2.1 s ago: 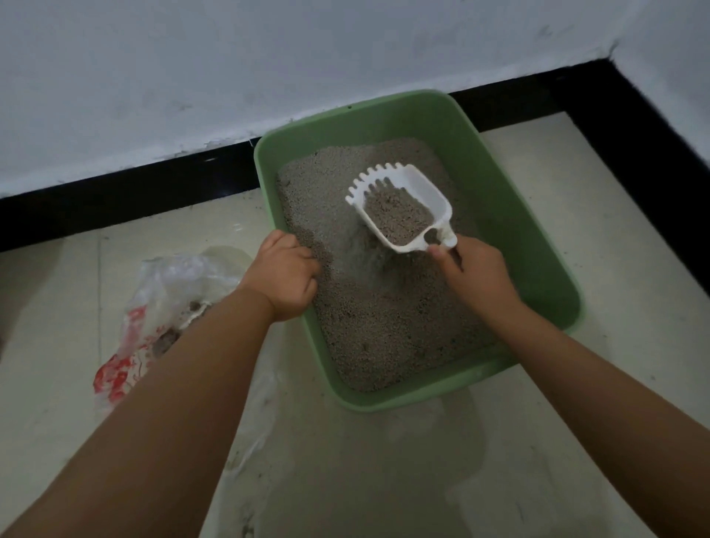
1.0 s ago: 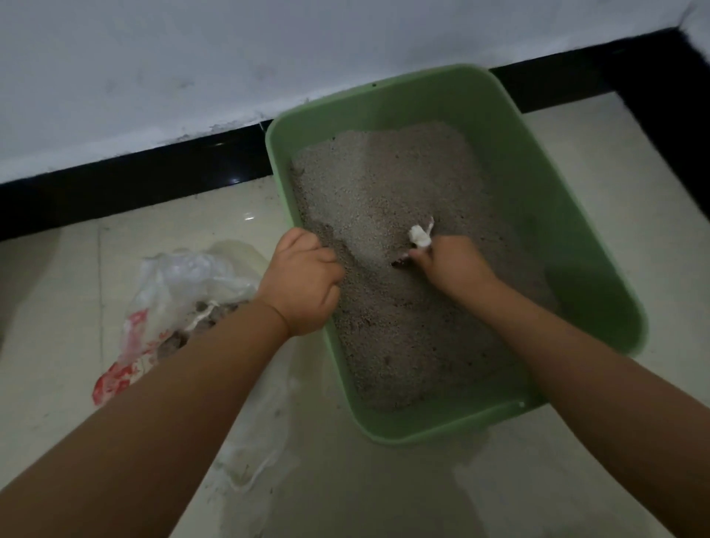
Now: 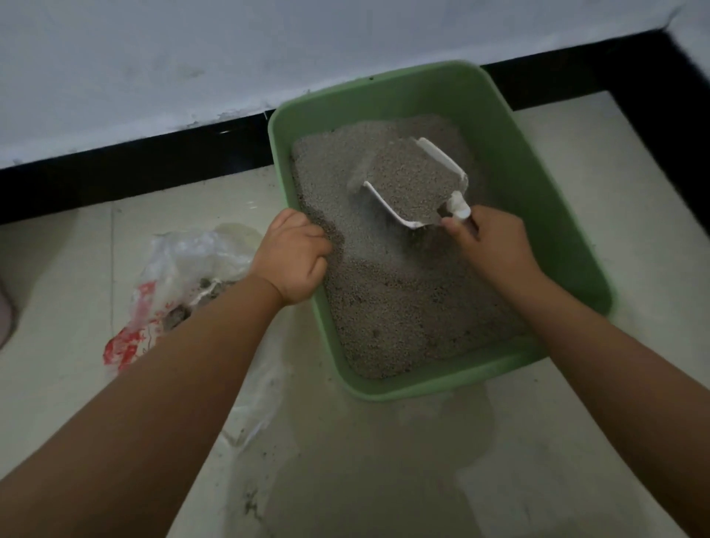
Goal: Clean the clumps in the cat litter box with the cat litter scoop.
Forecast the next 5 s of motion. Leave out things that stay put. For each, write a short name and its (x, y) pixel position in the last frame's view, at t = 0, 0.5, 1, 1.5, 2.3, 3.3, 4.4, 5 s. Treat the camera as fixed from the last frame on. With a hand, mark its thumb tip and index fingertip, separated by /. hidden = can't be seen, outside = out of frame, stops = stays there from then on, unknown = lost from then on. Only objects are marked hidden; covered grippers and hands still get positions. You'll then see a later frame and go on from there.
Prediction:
white slotted litter scoop: (427, 191) (435, 198) (424, 259) (454, 285) (525, 282) (408, 287) (445, 237) (491, 288)
left hand: (324, 254)/(310, 268) (322, 255)/(312, 264) (338, 295)/(316, 285) (337, 291)/(320, 284) (336, 293)/(320, 282) (330, 291)/(320, 283) stops
right hand: (443, 218)/(467, 239) (455, 234)/(474, 255) (446, 274)/(475, 294) (483, 291)/(524, 301) (561, 283)/(580, 277) (440, 315)/(432, 299) (471, 271)/(482, 276) (512, 302)/(554, 308)

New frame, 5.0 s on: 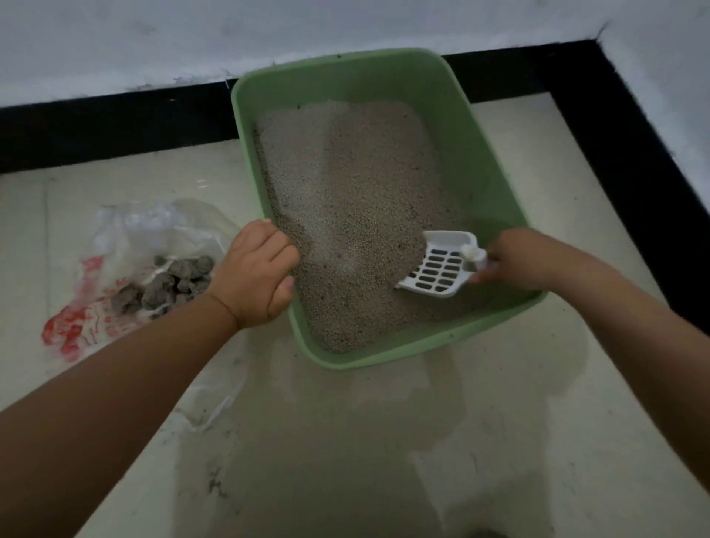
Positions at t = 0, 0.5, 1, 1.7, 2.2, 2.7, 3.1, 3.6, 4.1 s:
white slotted litter scoop: (449, 264) (340, 215) (328, 186) (374, 196) (373, 186) (392, 212) (376, 243) (346, 250) (394, 209)
right hand: (467, 277)/(503, 280) (325, 231)/(337, 240) (318, 196)/(324, 209) (382, 225)/(407, 248) (388, 221)/(401, 226) (438, 250)/(447, 240) (405, 258)/(434, 272) (361, 277)/(383, 286) (407, 244)/(423, 252)

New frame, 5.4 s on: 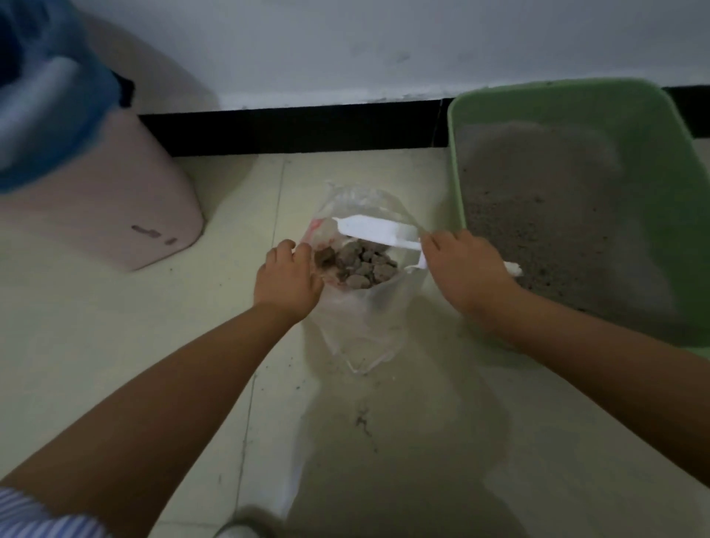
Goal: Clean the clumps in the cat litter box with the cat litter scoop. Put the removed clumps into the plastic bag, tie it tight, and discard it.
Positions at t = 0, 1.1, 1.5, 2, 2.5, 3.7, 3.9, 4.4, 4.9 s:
white slotted litter scoop: (388, 234) (598, 269) (573, 296) stops
translucent plastic bag with red print: (361, 277) (361, 277) (361, 277) (333, 282) (352, 276) (327, 240) (339, 231) (326, 199) (355, 240)
left hand: (314, 270)/(302, 242) (439, 263)/(429, 256) (406, 259)/(395, 235) (314, 318)/(315, 322) (345, 336)/(341, 333) (248, 159)/(231, 169) (256, 111)/(242, 134) (249, 87)/(216, 97) (289, 169)/(273, 145)
right hand: (432, 245)/(419, 225) (604, 311)/(605, 296) (491, 236)/(508, 253) (337, 244)/(351, 246) (371, 248)/(385, 256) (389, 158)/(407, 158) (437, 160)/(436, 146) (441, 4)/(407, 15) (400, 109)/(393, 105)

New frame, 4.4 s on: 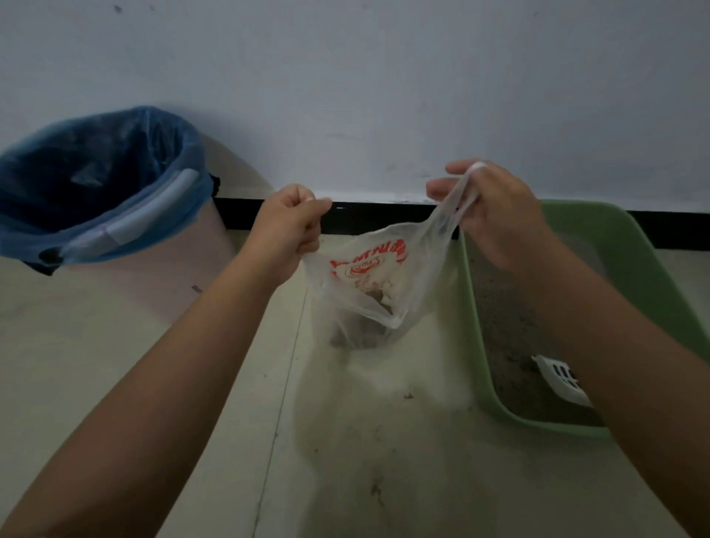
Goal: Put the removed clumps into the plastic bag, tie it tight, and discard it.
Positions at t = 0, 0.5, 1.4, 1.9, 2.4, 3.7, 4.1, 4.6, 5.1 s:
translucent plastic bag with red print: (372, 283) (386, 314) (390, 319) (394, 314) (385, 315) (390, 325) (383, 329) (392, 326) (399, 323)
left hand: (326, 204)/(309, 213) (341, 256)/(331, 239) (331, 234)/(342, 257) (335, 255)/(350, 251) (312, 239)/(320, 249) (377, 303)/(382, 298) (363, 266)/(384, 291) (386, 312)/(378, 311) (374, 284)/(379, 279)
right hand: (462, 169)/(441, 176) (429, 223)/(422, 218) (453, 236)/(442, 262) (458, 252)/(436, 264) (458, 243)/(439, 251) (428, 293)/(424, 294) (409, 310)/(404, 302) (415, 304)/(413, 307) (422, 278)/(417, 273)

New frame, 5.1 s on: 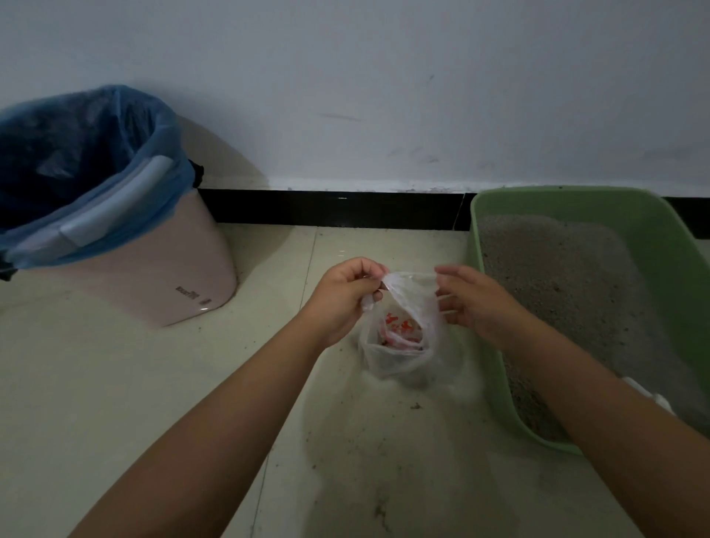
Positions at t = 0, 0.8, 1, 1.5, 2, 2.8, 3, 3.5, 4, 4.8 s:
translucent plastic bag with red print: (406, 331) (412, 345) (417, 349) (418, 347) (417, 337) (404, 365) (410, 364) (413, 380) (414, 394) (404, 354)
left hand: (377, 286)/(383, 282) (398, 307)/(414, 295) (393, 333)/(420, 307) (383, 321)/(396, 322) (338, 234)/(347, 278) (366, 334)/(359, 339) (367, 333)/(379, 341) (400, 314)/(409, 334) (432, 340)/(403, 365) (388, 337)/(399, 333)
right hand: (432, 279)/(426, 273) (447, 293)/(451, 296) (448, 297)/(450, 299) (450, 296)/(452, 297) (461, 235)/(493, 269) (448, 378)/(443, 369) (456, 368)/(445, 365) (469, 299)/(470, 306) (463, 285)/(456, 284) (428, 390)/(437, 414)

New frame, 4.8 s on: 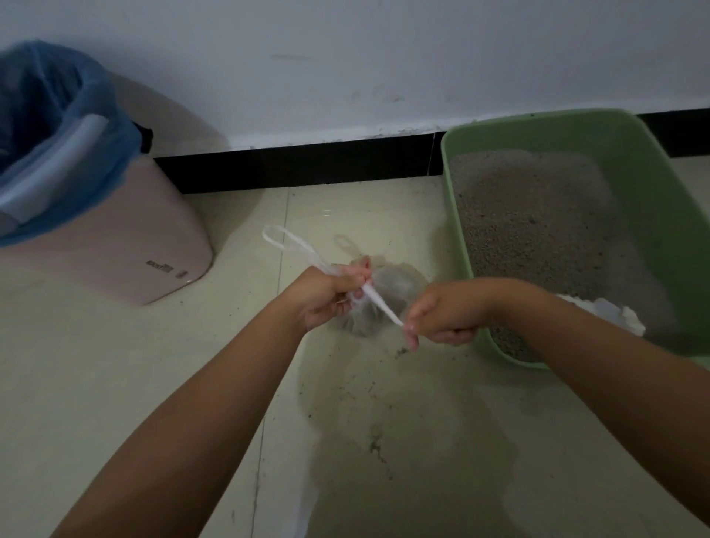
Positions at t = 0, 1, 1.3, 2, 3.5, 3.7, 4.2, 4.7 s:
translucent plastic bag with red print: (379, 297) (378, 307) (379, 310) (387, 323) (378, 335) (380, 331) (380, 339) (325, 280)
left hand: (364, 284)/(373, 278) (346, 265)/(354, 267) (352, 272)/(363, 267) (371, 292)/(370, 289) (369, 358)/(361, 341) (369, 348)/(368, 335) (358, 348)/(357, 346) (283, 232)/(293, 245)
right hand: (405, 328)/(413, 348) (376, 289)/(389, 302) (378, 284)/(395, 300) (397, 316)/(403, 328) (409, 382)/(423, 381) (395, 338)/(403, 339) (391, 340)/(392, 334) (334, 227)/(337, 231)

